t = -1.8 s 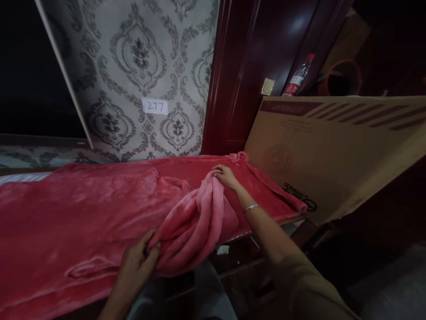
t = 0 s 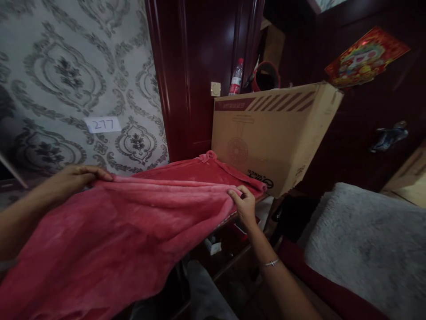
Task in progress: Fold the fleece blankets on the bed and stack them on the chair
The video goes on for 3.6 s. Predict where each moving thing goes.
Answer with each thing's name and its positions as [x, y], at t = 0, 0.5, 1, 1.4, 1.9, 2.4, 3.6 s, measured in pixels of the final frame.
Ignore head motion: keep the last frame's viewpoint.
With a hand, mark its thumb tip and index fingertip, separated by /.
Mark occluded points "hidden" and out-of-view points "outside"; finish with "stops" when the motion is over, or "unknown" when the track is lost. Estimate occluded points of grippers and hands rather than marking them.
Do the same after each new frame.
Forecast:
pink fleece blanket: [160, 218] [155, 241] [164, 240] [157, 232] [165, 227] [188, 226] [187, 187]
left hand: [103, 176]/[106, 181] [113, 204]/[121, 201] unknown
right hand: [228, 189]/[234, 196] [230, 193]/[234, 199] [230, 195]/[235, 202] [232, 195]/[236, 190] [195, 189]/[202, 163] [258, 171]/[263, 169] [265, 123]/[264, 123]

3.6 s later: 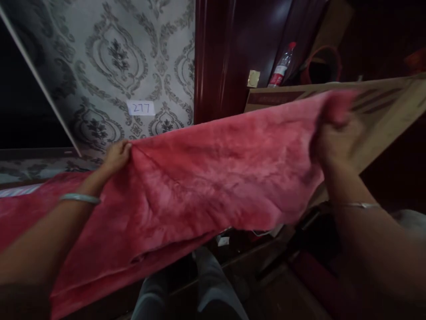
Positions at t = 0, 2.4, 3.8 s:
pink fleece blanket: [216, 178] [193, 184] [190, 186]
left hand: [130, 147]/[133, 149] [182, 198]/[184, 195] [176, 216]/[182, 216]
right hand: [322, 121]/[319, 121] [247, 176]/[250, 176] [261, 189]/[265, 191]

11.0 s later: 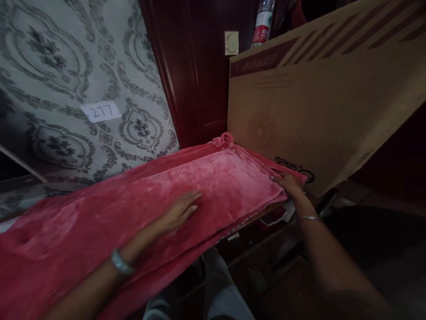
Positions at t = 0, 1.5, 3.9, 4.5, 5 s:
pink fleece blanket: [183, 196] [212, 193] [178, 198] [171, 206] [176, 206]
left hand: [196, 206]/[202, 195] [200, 158]/[197, 160] [182, 240]/[185, 218] [147, 212]/[149, 211] [164, 185]/[158, 177]
right hand: [268, 177]/[273, 176] [273, 174]/[276, 178] [272, 167]/[276, 165] [175, 224]/[163, 218] [184, 238]/[170, 219]

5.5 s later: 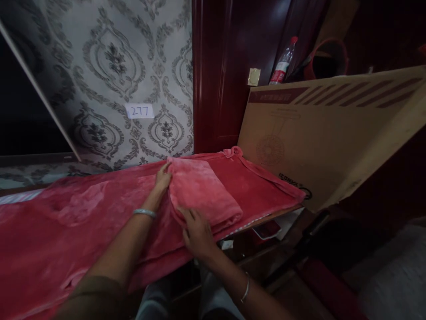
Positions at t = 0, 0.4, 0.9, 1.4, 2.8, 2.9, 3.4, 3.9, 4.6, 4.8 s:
pink fleece blanket: [190, 196] [188, 198] [188, 198] [189, 203] [187, 206] [187, 206] [189, 207] [190, 207] [190, 199] [192, 203]
left hand: [176, 174]/[172, 164] [175, 178]/[171, 168] [171, 185]/[171, 175] [174, 198]/[167, 185] [170, 182]/[156, 174] [171, 181]/[161, 170] [167, 183]/[159, 173] [174, 200]/[162, 186] [196, 214]/[197, 200] [198, 197]/[199, 187]
right hand: [187, 230]/[176, 211] [178, 235]/[168, 217] [171, 238]/[164, 225] [236, 220]/[238, 204] [236, 224]/[230, 207] [237, 224]/[230, 208] [239, 222]/[232, 208] [239, 222]/[231, 208] [209, 215]/[208, 201] [210, 216]/[208, 201]

